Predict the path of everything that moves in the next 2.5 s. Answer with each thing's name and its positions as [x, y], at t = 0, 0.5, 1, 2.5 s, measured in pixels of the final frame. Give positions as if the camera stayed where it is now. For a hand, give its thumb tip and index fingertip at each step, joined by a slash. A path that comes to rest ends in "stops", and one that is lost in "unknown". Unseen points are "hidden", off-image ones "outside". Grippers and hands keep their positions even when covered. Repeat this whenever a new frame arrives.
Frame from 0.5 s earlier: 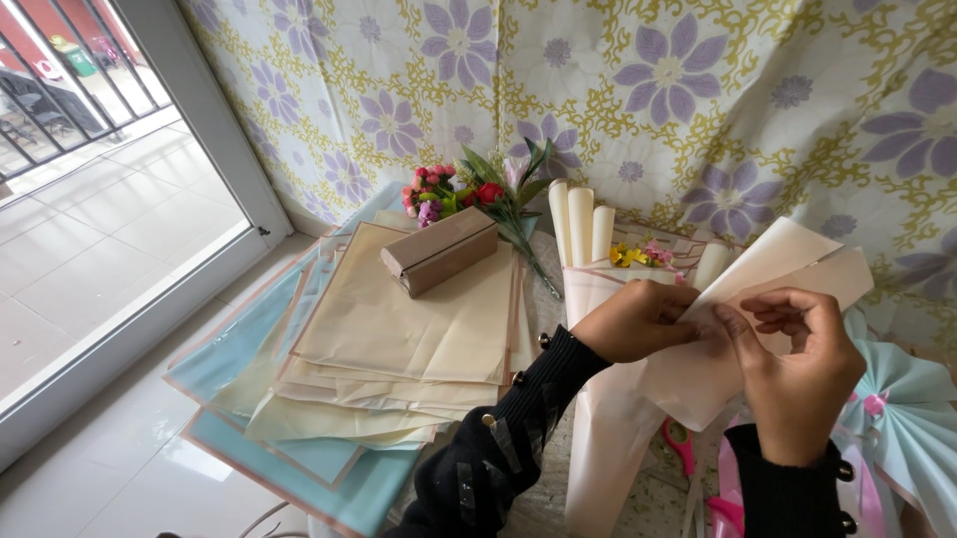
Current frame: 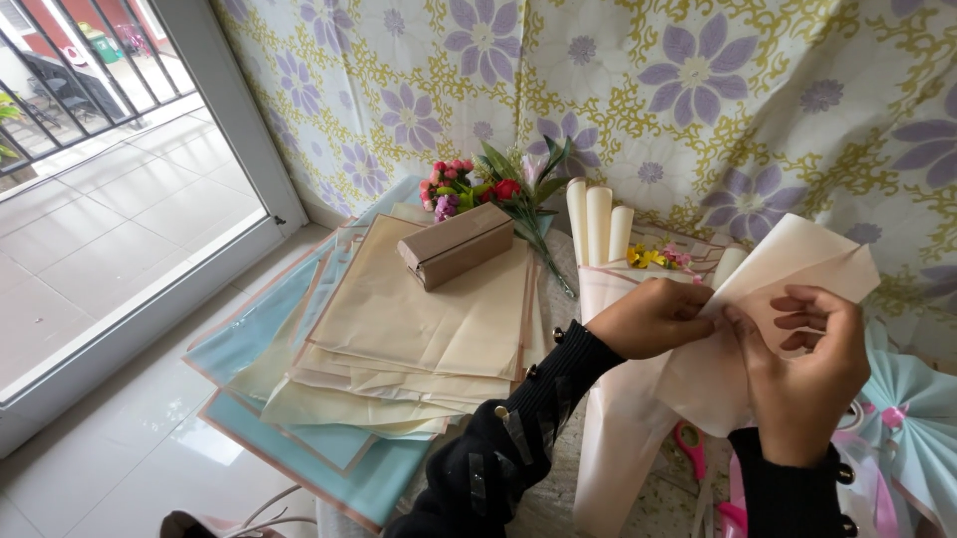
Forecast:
pale pink wrapping paper sheet: [766, 314] [762, 303] [761, 320] [729, 286]
left hand: [714, 324]/[681, 323] [710, 309]/[733, 291] [709, 332]/[684, 325] [685, 321]/[691, 283]
right hand: [735, 306]/[795, 290] [803, 290]/[923, 305] [746, 302]/[803, 283] [724, 317]/[753, 294]

